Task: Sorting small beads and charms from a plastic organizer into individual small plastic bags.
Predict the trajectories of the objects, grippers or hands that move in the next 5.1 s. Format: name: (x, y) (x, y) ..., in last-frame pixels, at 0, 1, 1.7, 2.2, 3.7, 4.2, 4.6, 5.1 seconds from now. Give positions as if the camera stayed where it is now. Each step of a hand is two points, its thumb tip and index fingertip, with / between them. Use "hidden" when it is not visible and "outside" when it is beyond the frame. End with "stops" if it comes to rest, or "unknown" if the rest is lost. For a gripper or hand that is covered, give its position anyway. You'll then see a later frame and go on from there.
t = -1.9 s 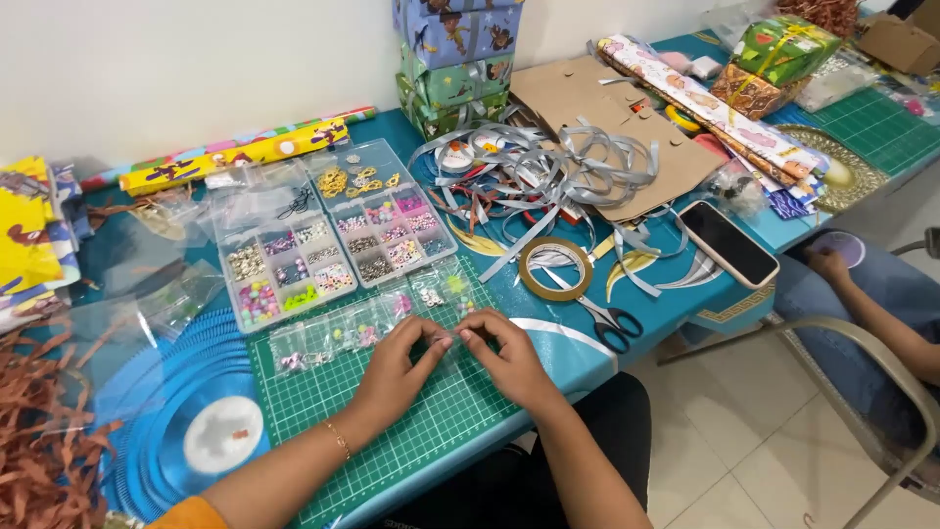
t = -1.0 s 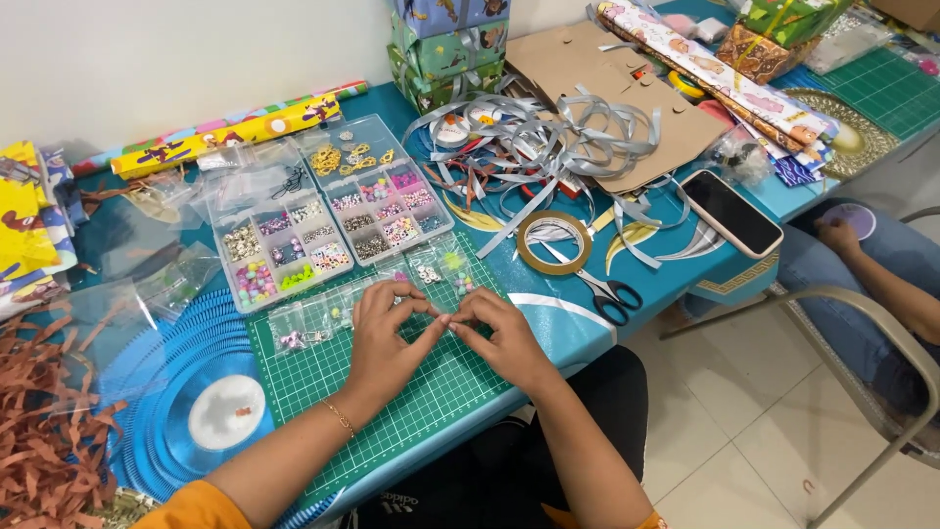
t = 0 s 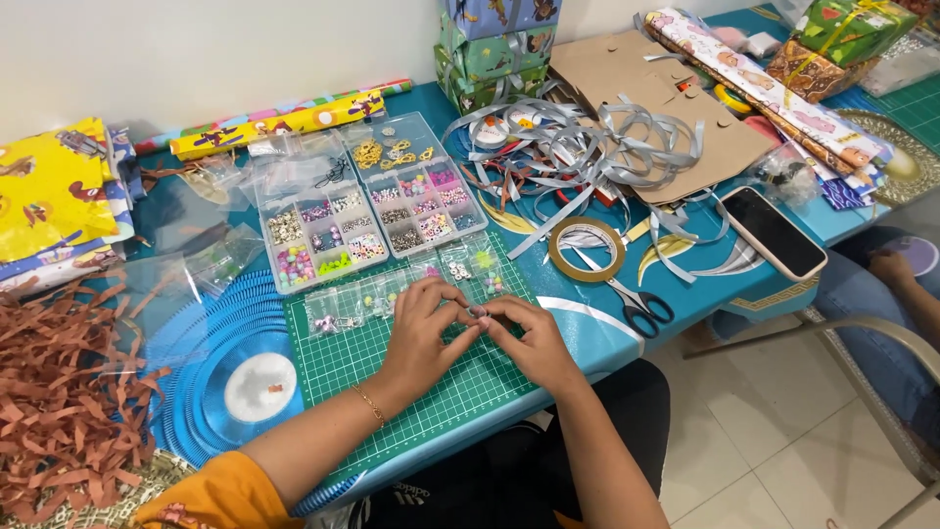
small clear zip bag for white beads: (473, 325) (476, 334) (444, 313) (455, 329) (451, 309) (322, 297) (291, 293) (282, 284)
left hand: (479, 328)/(472, 326) (491, 350)/(499, 310) (458, 302)/(458, 282) (436, 358)/(459, 310) (467, 317)/(464, 288) (345, 307)/(327, 278) (306, 301)/(286, 273) (295, 289)/(275, 269)
right hand: (480, 318)/(472, 315) (489, 329)/(494, 344) (490, 329)/(480, 319) (451, 345)/(461, 319) (473, 337)/(455, 314) unknown

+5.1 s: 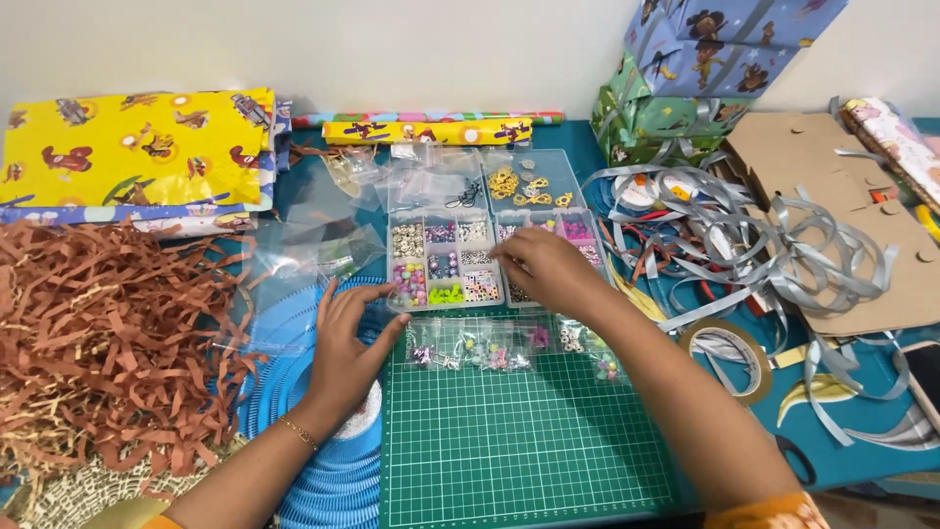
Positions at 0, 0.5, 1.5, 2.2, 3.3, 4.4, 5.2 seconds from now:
small clear zip bag for white beads: (397, 310) (394, 308) (404, 327) (409, 326) (409, 326) (399, 319) (401, 319)
left hand: (408, 319)/(394, 293) (406, 318)/(392, 289) (412, 337)/(403, 311) (419, 338)/(411, 308) (418, 338)/(411, 307) (411, 328)/(397, 301) (413, 332)/(398, 297)
right hand: (506, 265)/(495, 259) (505, 240)/(492, 237) (526, 230)/(512, 229) (506, 237)/(472, 236) (484, 226)/(476, 227) (411, 290)/(408, 288) (475, 233)/(470, 231)

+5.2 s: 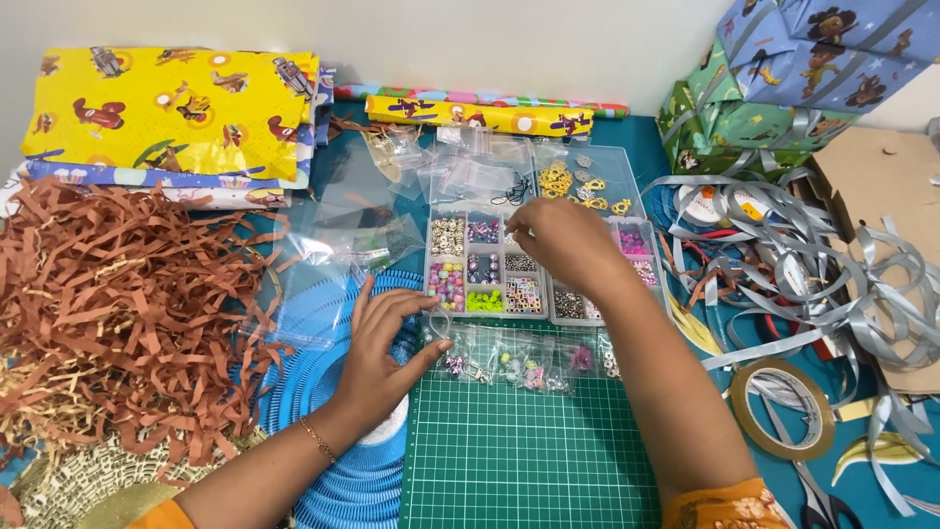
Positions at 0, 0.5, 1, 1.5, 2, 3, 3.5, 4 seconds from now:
small clear zip bag for white beads: (438, 328) (441, 327) (442, 327) (444, 327) (443, 328) (422, 315) stops
left hand: (449, 342)/(436, 304) (449, 343)/(442, 305) (451, 344)/(444, 305) (453, 344)/(446, 305) (452, 344)/(444, 305) (432, 327)/(422, 299) stops
right hand: (523, 237)/(517, 234) (519, 235)/(505, 242) (517, 239)/(507, 248) (518, 244)/(508, 246) (517, 242)/(510, 243) (430, 301)/(420, 302) (516, 244)/(512, 244) (516, 244)/(510, 249)

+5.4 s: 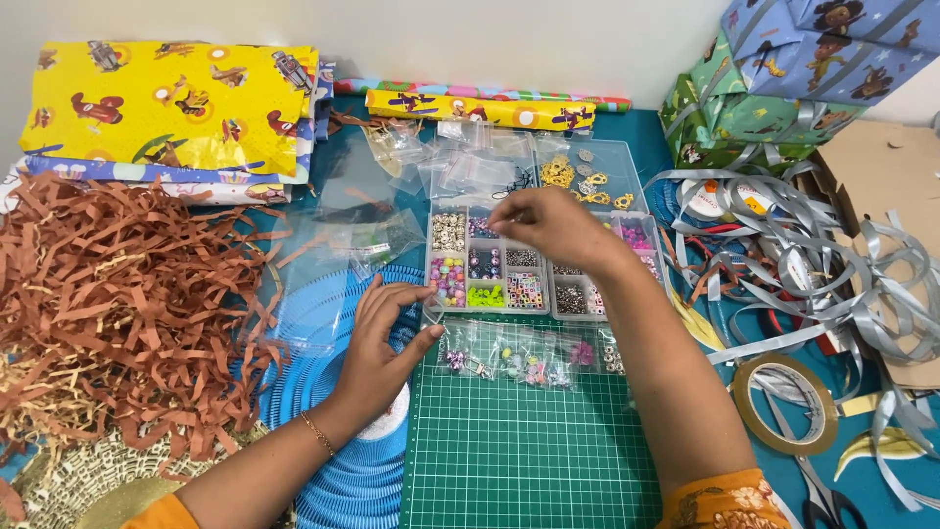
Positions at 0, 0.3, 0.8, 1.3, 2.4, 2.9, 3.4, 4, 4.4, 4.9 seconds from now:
small clear zip bag for white beads: (432, 313) (432, 312) (430, 314) (432, 312) (434, 313) (432, 310) (426, 310) (397, 307) (409, 308) (414, 306)
left hand: (441, 325)/(434, 292) (440, 324)/(433, 296) (440, 326)/(433, 291) (441, 325)/(435, 289) (443, 327)/(436, 292) (440, 321)/(434, 292) (434, 321)/(427, 289) (381, 300)/(409, 276) (404, 313)/(414, 280) (418, 316)/(416, 287)
right hand: (500, 232)/(493, 232) (430, 295)/(424, 296) (520, 223)/(515, 227) (520, 238)/(513, 242) (519, 232)/(516, 227) (435, 283)/(427, 284) (429, 295)/(411, 291) (512, 236)/(514, 240) (515, 241)/(512, 245) (520, 235)/(513, 236)

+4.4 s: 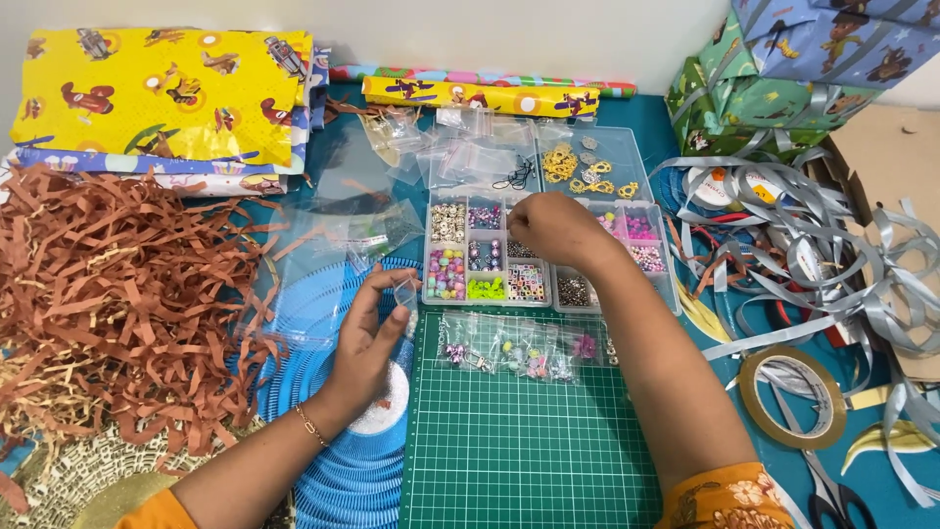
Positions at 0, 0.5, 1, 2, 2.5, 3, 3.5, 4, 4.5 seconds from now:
small clear zip bag for white beads: (407, 303) (412, 300) (413, 299) (426, 303) (414, 312) (416, 305) (430, 327) (471, 374) (491, 403)
left hand: (401, 307)/(412, 274) (416, 311)/(414, 281) (416, 310)/(415, 279) (435, 315)/(424, 286) (414, 324)/(417, 288) (427, 322)/(407, 283) (429, 331)/(420, 320) (464, 381)/(458, 374) (488, 429)/(490, 401)
right hand: (516, 233)/(513, 237) (521, 227)/(514, 228) (521, 222)/(515, 220) (430, 288)/(421, 284) (518, 190)/(511, 185) (478, 248)/(481, 247) (438, 326)/(436, 326) (481, 391)/(492, 377) (508, 417)/(509, 411)

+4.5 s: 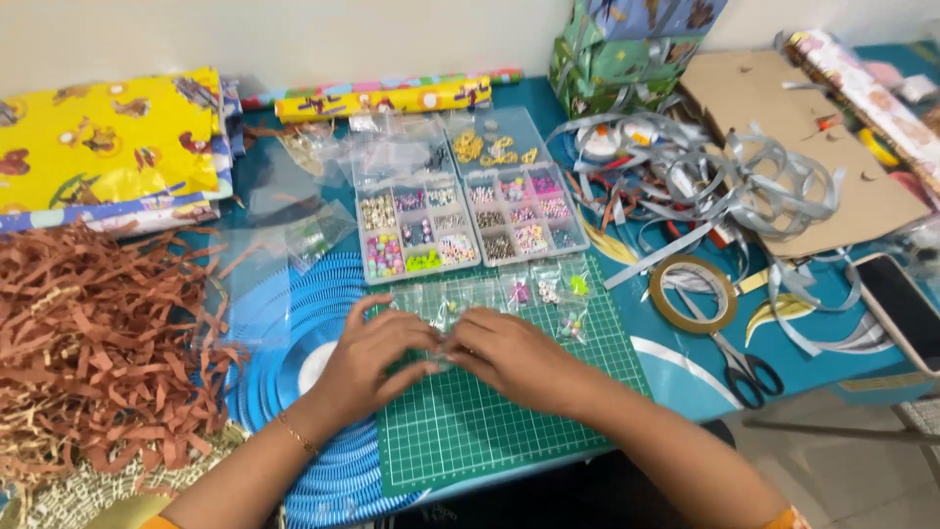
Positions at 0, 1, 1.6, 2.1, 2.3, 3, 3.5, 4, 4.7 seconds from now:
small clear zip bag for white beads: (442, 354) (542, 315) stops
small empty clear zip bag: hidden hidden hidden hidden hidden (414, 155) (407, 171) (421, 322) (407, 314)
left hand: (438, 368)/(436, 345) (417, 341)/(421, 312) (420, 341)/(423, 317) (416, 342)/(422, 315) (417, 340)/(425, 316) (402, 321)/(410, 303) (399, 312)/(409, 291) (419, 340)/(407, 296) (405, 323)/(396, 317)
right hand: (456, 357)/(455, 352) (554, 303)/(549, 306) (600, 337)/(599, 328) (524, 250)/(519, 237) (463, 178)/(467, 184) (425, 158)/(425, 159) (438, 184)/(425, 174) (415, 322)/(416, 320) (420, 312)/(415, 303)

